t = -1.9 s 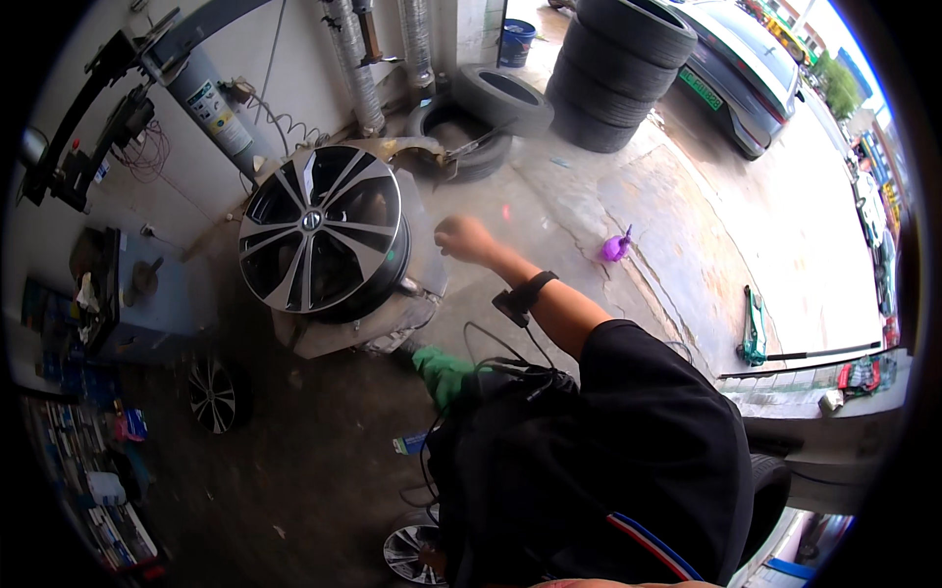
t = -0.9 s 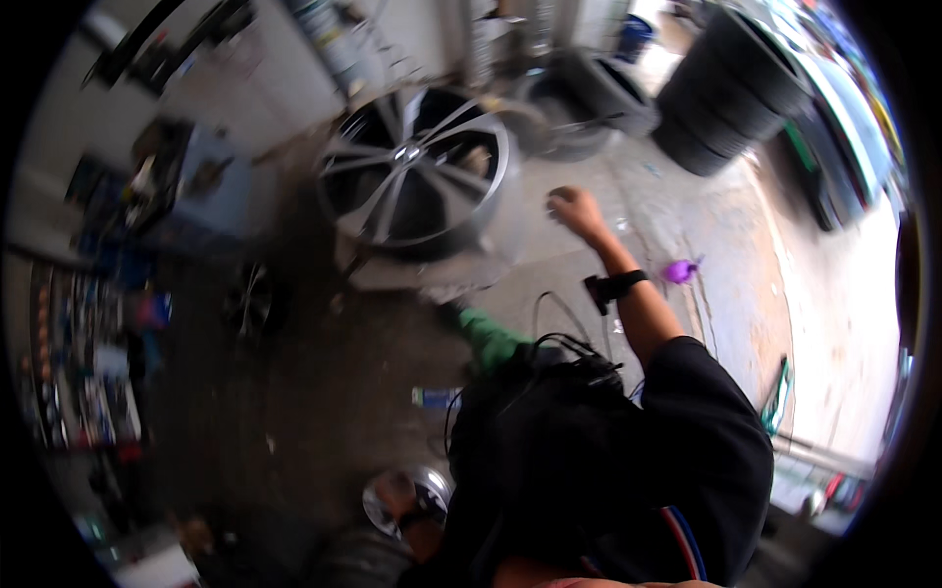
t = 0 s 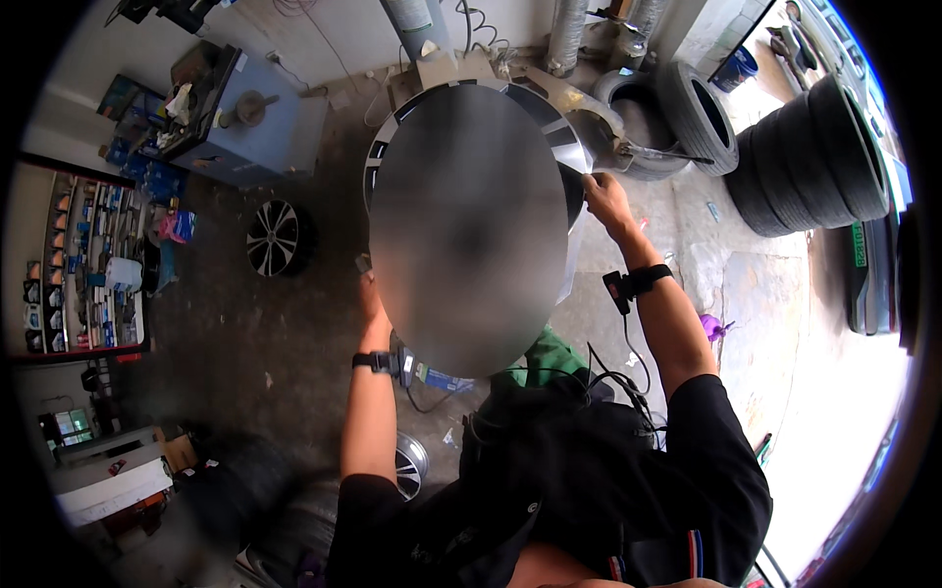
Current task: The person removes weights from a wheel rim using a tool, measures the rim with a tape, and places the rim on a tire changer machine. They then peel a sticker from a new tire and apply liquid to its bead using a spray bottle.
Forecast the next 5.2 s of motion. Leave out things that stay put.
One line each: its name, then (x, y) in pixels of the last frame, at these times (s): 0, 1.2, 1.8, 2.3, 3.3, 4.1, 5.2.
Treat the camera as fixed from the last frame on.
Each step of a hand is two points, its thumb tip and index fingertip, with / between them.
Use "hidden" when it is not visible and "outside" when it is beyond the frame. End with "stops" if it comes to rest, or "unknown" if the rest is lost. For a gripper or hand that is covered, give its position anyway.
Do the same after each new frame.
black and silver alloy wheel rim: (474, 184) (473, 176) (467, 175) (455, 166) hidden hidden hidden
left hand: (383, 259)/(391, 270) (364, 190)/(365, 210) (368, 174)/(366, 190) (459, 193)/(446, 189) (660, 477)/(661, 471) (457, 507)/(463, 502) (219, 494)/(224, 500)
right hand: (587, 177)/(589, 187) (573, 177)/(586, 192) (582, 248)/(587, 236) (728, 436)/(724, 430) (347, 477)/(354, 474) (224, 352)/(229, 353) (145, 367)/(148, 367)

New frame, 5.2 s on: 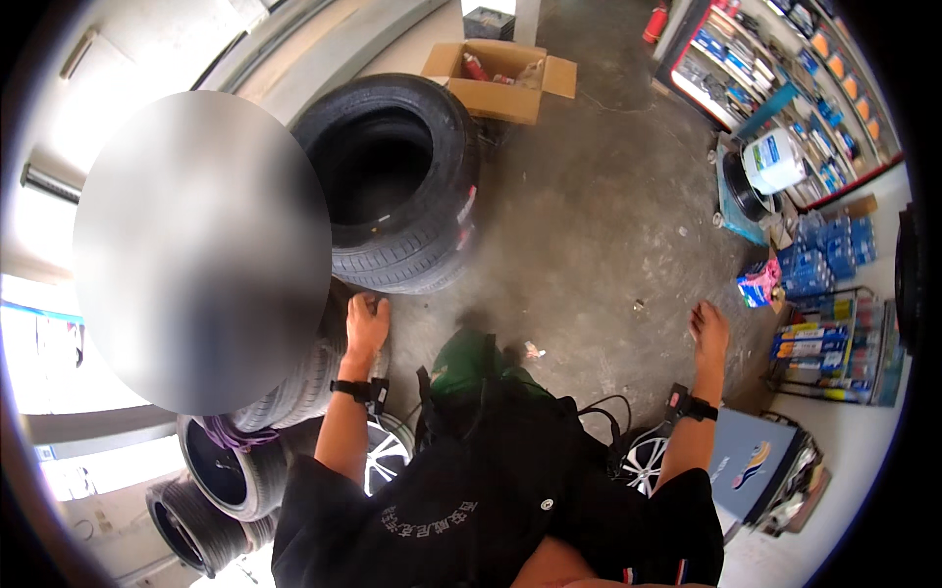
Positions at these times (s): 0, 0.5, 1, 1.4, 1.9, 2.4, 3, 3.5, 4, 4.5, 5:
new black tire: (380, 166) (380, 166) (380, 166) (375, 173) (375, 185) (423, 176) (405, 196) (403, 412) (425, 484) (422, 516) (380, 517)
left hand: (386, 302)/(372, 296) (428, 214)/(407, 208) (441, 205)/(417, 207) (463, 226)/(440, 232) (473, 264)/(476, 279) (471, 215)/(448, 187) (488, 234)/(447, 213) (421, 418)/(415, 435) (442, 471)/(469, 472) (434, 529)/(454, 526) (388, 527)/(407, 531)
right hand: (704, 306)/(698, 304) (606, 160)/(606, 162) (471, 115)/(469, 117) (443, 175)/(436, 172) (430, 190)/(444, 181) (426, 124)/(415, 144) (423, 129)/(414, 159) (361, 377)/(374, 383) (419, 455)/(393, 444) (421, 487)/(403, 471) (359, 522)/(349, 529)

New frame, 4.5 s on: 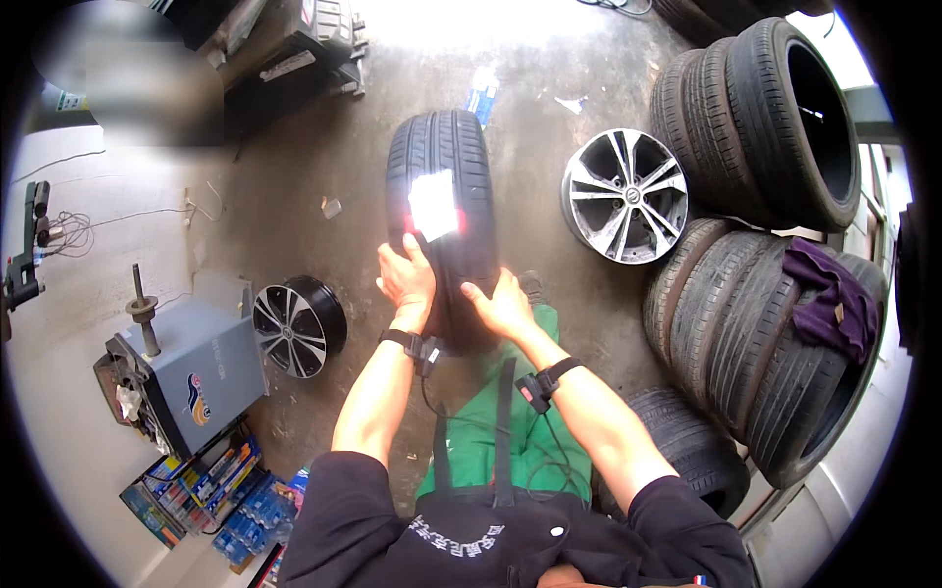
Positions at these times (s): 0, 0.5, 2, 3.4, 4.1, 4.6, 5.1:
new black tire: (442, 228) (493, 194) (482, 179) (469, 181) (464, 183) stops
white and red tire label sticker: (434, 204) (434, 204) (490, 154) (483, 135) (471, 163) (469, 138) (481, 139)
left hand: (411, 237)/(393, 246) (471, 192)/(442, 198) (462, 176)/(432, 181) (453, 167)/(427, 170) (445, 173)/(420, 174) stops
right hand: (467, 290)/(505, 268) (517, 164)/(524, 131) (516, 149)/(520, 144) (487, 147)/(488, 136) (455, 146)/(458, 141) (438, 160)/(463, 148) (463, 154)/(476, 156)

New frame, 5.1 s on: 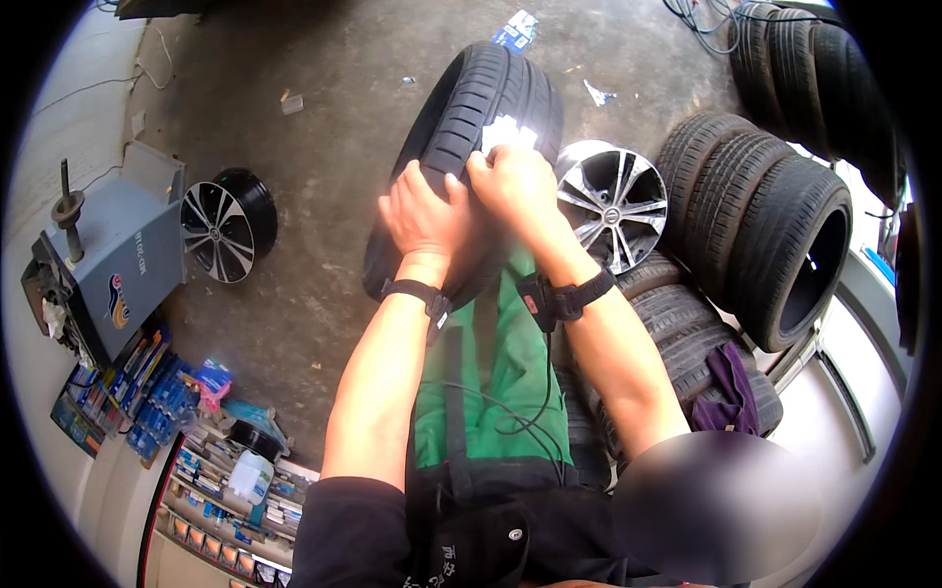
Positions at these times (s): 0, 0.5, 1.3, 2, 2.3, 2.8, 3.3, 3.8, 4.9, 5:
new black tire: (462, 176) (463, 177) (455, 176) (446, 177) (440, 179) (435, 178) (442, 172) (431, 162) (430, 188) (440, 190)
white and red tire label sticker: (506, 135) (500, 146) (520, 139) (472, 138) (477, 144) (491, 139) (488, 136) (474, 127) (564, 188) (573, 200)
left hand: (451, 176)/(416, 163) (442, 182)/(413, 164) (413, 190)/(387, 170) (419, 183)/(391, 165) (424, 186)/(394, 167) (427, 183)/(396, 164) (421, 178)/(393, 160) (408, 162)/(382, 146) (500, 219)/(463, 195) (513, 233)/(477, 209)
right hand: (484, 161)/(496, 164) (508, 151)/(512, 171) (568, 134)/(574, 127) (487, 164)/(491, 143) (490, 145)/(479, 121) (511, 126)/(511, 102) (528, 126)/(527, 118) (496, 129)/(500, 109) (569, 189)/(572, 178) (578, 203)/(581, 190)

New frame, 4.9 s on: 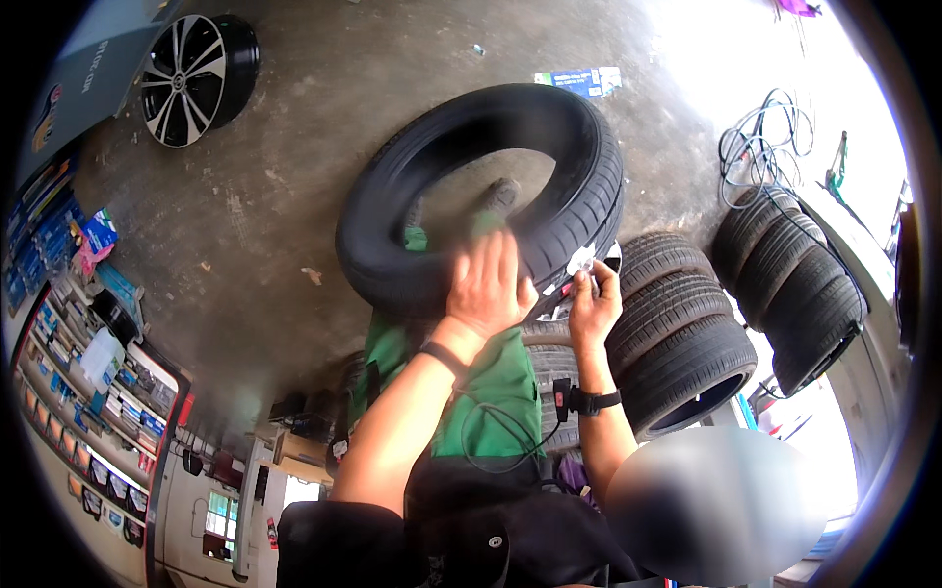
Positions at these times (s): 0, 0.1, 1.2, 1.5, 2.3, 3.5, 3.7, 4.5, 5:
new black tire: (480, 203) (483, 206) (477, 219) (489, 213) (547, 197) (562, 189) (559, 188) (554, 191) (553, 194)
white and red tire label sticker: (578, 268) (577, 278) (580, 311) (576, 297) (608, 292) (605, 176) (606, 180) (607, 183) (612, 198)
left hand: (529, 276)/(509, 234) (528, 290)/(510, 250) (533, 316)/(520, 281) (532, 304)/(517, 265) (506, 166)/(497, 138) (539, 173)/(532, 146) (539, 178)/(534, 151) (548, 185)/(543, 159) (548, 195)/(544, 169)
right hand: (583, 272)/(590, 264) (580, 284)/(588, 276) (580, 308)/(581, 310) (578, 299)/(580, 300) (610, 298)/(613, 288) (612, 202)/(610, 198) (614, 203)/(612, 201) (604, 212)/(609, 202) (624, 216)/(630, 209)

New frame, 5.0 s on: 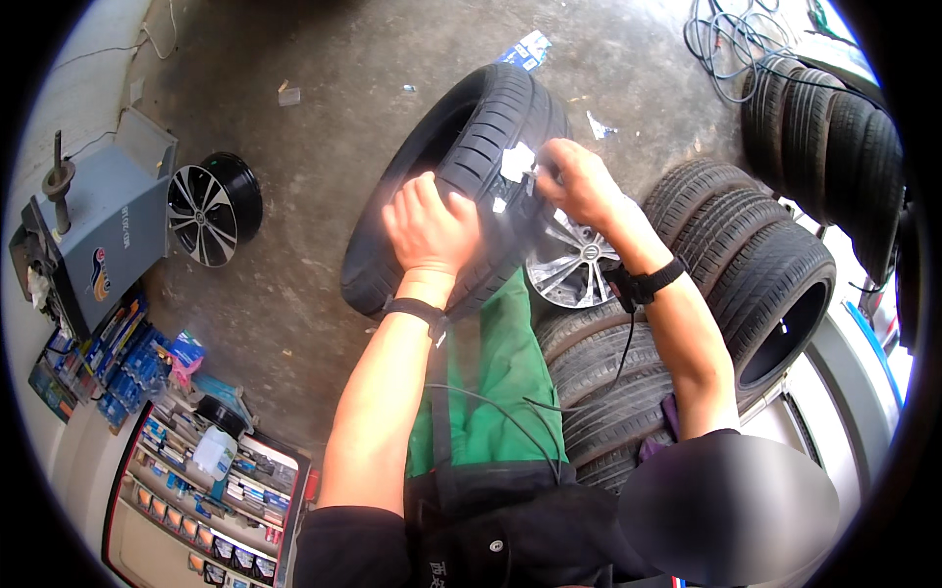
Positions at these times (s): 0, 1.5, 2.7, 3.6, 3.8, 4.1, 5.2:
white and red tire label sticker: (518, 163) (515, 176) (512, 181) (502, 191) (503, 191) (506, 193) (512, 197)
left hand: (449, 194)/(431, 176) (452, 214)/(432, 191) (449, 215)/(429, 191) (437, 227)/(418, 200) (439, 226)/(419, 199) (443, 229)/(422, 202) (452, 234)/(432, 208)
right hand: (540, 173)/(546, 162) (507, 198)/(519, 158) (532, 173)/(535, 159) (524, 184)/(528, 180) (525, 181)/(530, 180) (526, 182)/(536, 181) (526, 189)/(532, 185)

